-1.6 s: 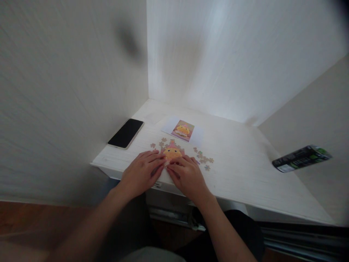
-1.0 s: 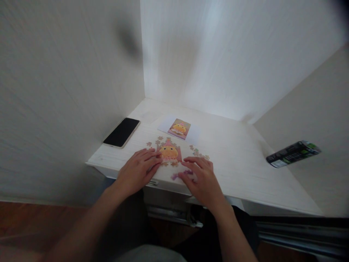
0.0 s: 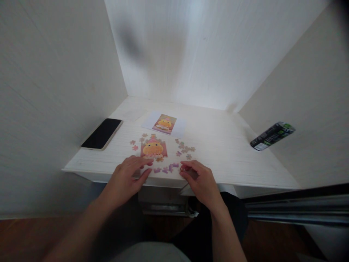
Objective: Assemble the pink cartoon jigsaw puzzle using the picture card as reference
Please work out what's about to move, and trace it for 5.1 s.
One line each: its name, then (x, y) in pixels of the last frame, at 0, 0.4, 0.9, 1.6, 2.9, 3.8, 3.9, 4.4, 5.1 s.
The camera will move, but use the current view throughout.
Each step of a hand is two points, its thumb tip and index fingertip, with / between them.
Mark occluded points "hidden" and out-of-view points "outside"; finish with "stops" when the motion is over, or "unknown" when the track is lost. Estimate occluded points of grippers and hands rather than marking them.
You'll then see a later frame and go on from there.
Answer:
cream and tan puzzle piece: (182, 170) (188, 163) (159, 177) (148, 184) (152, 159) hidden hidden hidden hidden
left hand: (150, 171)/(153, 163) (145, 174)/(148, 166) (155, 182)/(158, 177) (146, 192)/(146, 187) (148, 164)/(153, 158) (148, 165)/(152, 157) (147, 165)/(153, 158) (147, 166)/(154, 159) (151, 169)/(155, 159)
right hand: (183, 172)/(180, 165) (190, 162)/(193, 157) (161, 182)/(165, 176) (151, 190)/(150, 185) (155, 164)/(153, 164) (149, 184)/(150, 160) (151, 181)/(152, 158) (153, 183)/(153, 160) (167, 173)/(168, 166)

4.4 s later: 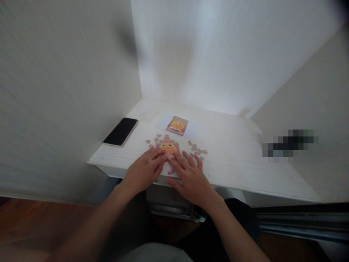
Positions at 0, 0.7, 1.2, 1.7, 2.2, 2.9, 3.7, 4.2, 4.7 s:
purple edge puzzle piece: (180, 169) (180, 169) (180, 169) (179, 165) (171, 159) (161, 160) (163, 163) stops
left hand: (162, 164)/(169, 158) (166, 167)/(170, 158) (163, 164)/(167, 152) (163, 166)/(169, 155) (157, 160)/(164, 155) (157, 161)/(166, 155) (156, 161)/(166, 155) (147, 154)/(150, 149) (152, 156)/(156, 150)
right hand: (168, 180)/(169, 159) (181, 172)/(182, 166) (182, 167)/(180, 161) (181, 166)/(182, 162) (175, 162)/(173, 162) (165, 163)/(161, 159) (198, 162)/(197, 155) (202, 161)/(203, 156) (199, 157)/(189, 155)

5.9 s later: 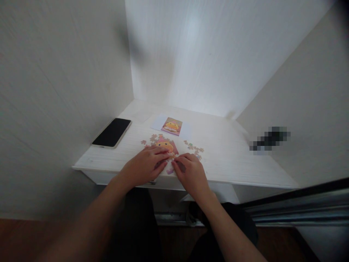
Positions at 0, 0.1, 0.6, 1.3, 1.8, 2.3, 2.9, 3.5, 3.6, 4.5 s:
right hand: (174, 163)/(173, 162) (174, 164)/(173, 161) (175, 159)/(175, 155) (174, 165)/(171, 162) (190, 165)/(186, 157) (185, 164)/(180, 159) (176, 158)/(169, 155) (168, 159)/(164, 155) (168, 160)/(164, 157) (171, 168)/(164, 163)

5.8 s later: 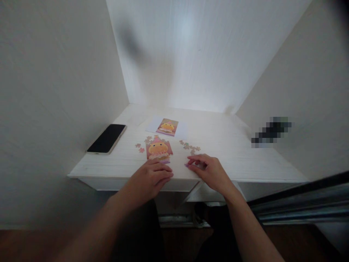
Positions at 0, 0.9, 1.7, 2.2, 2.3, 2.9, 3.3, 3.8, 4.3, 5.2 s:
purple border puzzle piece: (187, 165) (188, 165) (188, 165) (188, 165) (188, 165) (170, 161) stops
left hand: (170, 179)/(175, 179) (151, 164)/(152, 165) (152, 167)/(155, 164) (150, 174)/(155, 165) (149, 174)/(155, 165) (162, 177)/(170, 162) (164, 176)/(170, 161) (164, 178)/(171, 162) (163, 175)/(172, 161) (153, 163)/(157, 153)
right hand: (190, 166)/(187, 159) (191, 166)/(187, 161) (191, 166)/(187, 161) (191, 165)/(187, 161) (190, 166)/(187, 160) (176, 160)/(169, 160) (176, 161)/(167, 163) (173, 163)/(165, 164) (207, 151)/(203, 148) (201, 156)/(199, 155)

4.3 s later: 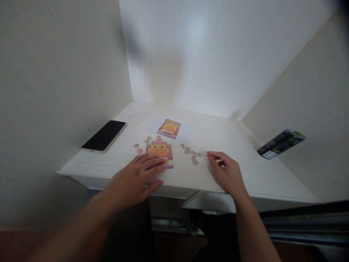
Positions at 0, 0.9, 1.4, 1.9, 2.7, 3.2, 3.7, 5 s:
pink puzzle piece: (140, 151) hidden hidden (143, 146) (173, 158) (172, 161) (172, 164) (169, 163)
left hand: (160, 181)/(171, 167) (150, 167)/(156, 156) (140, 151)/(143, 144) (144, 149)/(149, 141) (173, 165)/(175, 161) (172, 170)/(174, 163) (173, 168)/(175, 167) (167, 168)/(172, 167)
right hand: (210, 159)/(206, 155) (202, 164)/(200, 162) (204, 163)/(202, 162) (205, 163)/(202, 161) (205, 162)/(202, 161) (205, 162)/(202, 161) (205, 162)/(202, 161) (171, 171)/(166, 166)

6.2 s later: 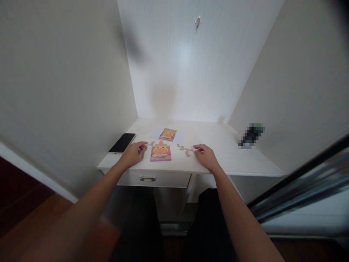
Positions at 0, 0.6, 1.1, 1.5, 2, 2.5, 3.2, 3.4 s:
right hand: (197, 151)/(194, 147) (200, 150)/(196, 146) (200, 148)/(197, 145) (194, 150)/(191, 148) (191, 152)/(186, 153) (191, 152)/(188, 152) (154, 145)/(153, 145) (148, 146)/(148, 145)

